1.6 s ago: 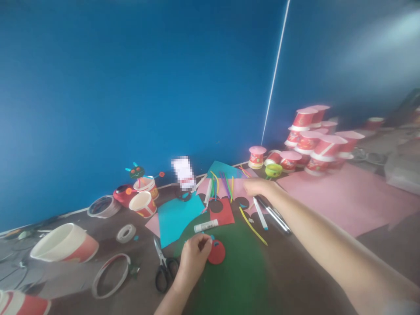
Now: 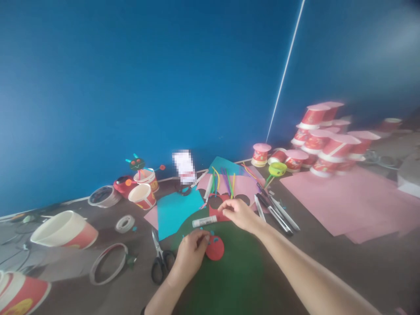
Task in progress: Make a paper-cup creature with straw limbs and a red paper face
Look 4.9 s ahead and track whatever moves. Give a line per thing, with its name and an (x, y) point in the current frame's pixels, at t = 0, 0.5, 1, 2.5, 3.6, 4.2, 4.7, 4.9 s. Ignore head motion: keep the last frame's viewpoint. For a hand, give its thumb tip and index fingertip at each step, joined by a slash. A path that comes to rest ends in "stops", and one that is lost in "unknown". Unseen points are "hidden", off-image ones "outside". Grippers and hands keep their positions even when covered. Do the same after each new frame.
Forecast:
small teal paper piece: (211, 233) (211, 234) (210, 235) (207, 241) (209, 250) (209, 249) (209, 250) hidden
left hand: (207, 237)/(212, 239) (207, 238)/(211, 241) (204, 235)/(211, 241) (203, 254)/(212, 234) (206, 254)/(208, 249) stops
right hand: (225, 212)/(219, 214) (246, 165)/(245, 166) unknown

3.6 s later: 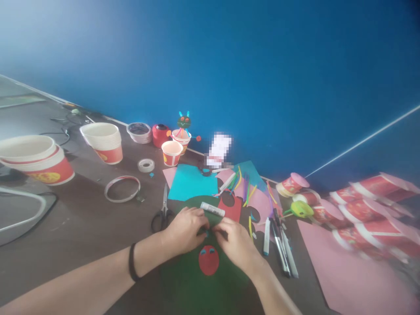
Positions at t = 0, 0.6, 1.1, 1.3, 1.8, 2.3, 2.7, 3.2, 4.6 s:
small teal paper piece: hidden hidden hidden (211, 231) (212, 229) (214, 226) (216, 224) (215, 219) (211, 234)
left hand: (203, 234)/(207, 231) (202, 230)/(206, 230) (201, 231)/(206, 230) (202, 232)/(207, 231) (202, 233)/(207, 232) (206, 226)/(209, 229) (208, 228)/(214, 227) (202, 226)/(212, 224) (202, 230)/(206, 231)
right hand: (219, 232)/(210, 233) (220, 233)/(211, 234) (218, 236)/(212, 233) (218, 236)/(213, 231) (219, 234)/(215, 234) (217, 229)/(214, 223) (217, 230)/(215, 214) (218, 229)/(216, 211) (220, 233)/(215, 235)

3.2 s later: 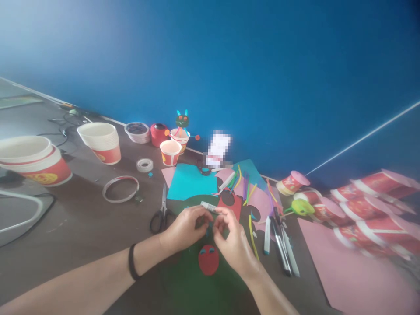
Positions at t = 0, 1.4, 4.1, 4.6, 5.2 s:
white marker pen: (226, 181) (226, 181) (223, 182) (226, 165) (249, 215)
small teal paper piece: (214, 218) (211, 234) stops
left hand: (201, 226)/(211, 224) (202, 230)/(206, 231) unknown
right hand: (218, 229)/(215, 211) (219, 232)/(215, 235) (225, 180)/(221, 182) (231, 172)/(227, 170) (242, 202)/(232, 211)

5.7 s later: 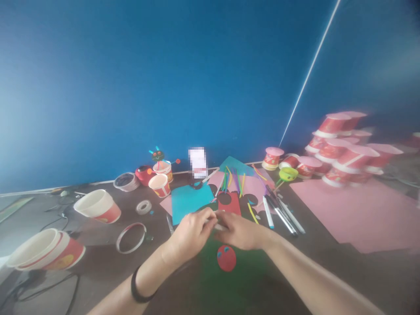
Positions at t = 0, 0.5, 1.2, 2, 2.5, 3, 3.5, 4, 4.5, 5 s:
white marker pen: (219, 227) (232, 213) (243, 220) (237, 225) stops
left hand: (214, 217)/(212, 225) (222, 228)/(221, 241) (213, 252)/(222, 240) (209, 256)/(221, 238) stops
right hand: (219, 234)/(213, 227) (223, 203)/(223, 220) (231, 215)/(230, 224) (225, 222)/(230, 232) stops

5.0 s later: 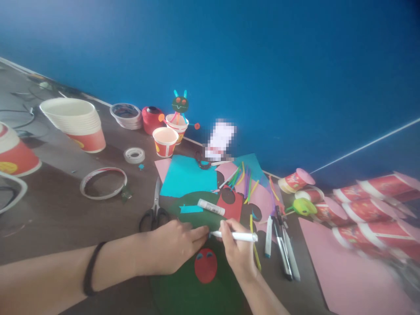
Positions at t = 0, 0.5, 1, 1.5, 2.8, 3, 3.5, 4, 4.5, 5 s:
white marker pen: (235, 236) (234, 236) (235, 236) (236, 236) (236, 236) (235, 236) (236, 236) (242, 230) (242, 229) (234, 234)
right hand: (223, 224)/(222, 236) (223, 225)/(223, 238) (224, 224)/(223, 237) (224, 225)/(224, 239) (223, 224)/(222, 237) (223, 225)/(224, 239) (224, 225)/(224, 240) (234, 216)/(230, 232) (233, 217)/(229, 231) (222, 224)/(220, 237)

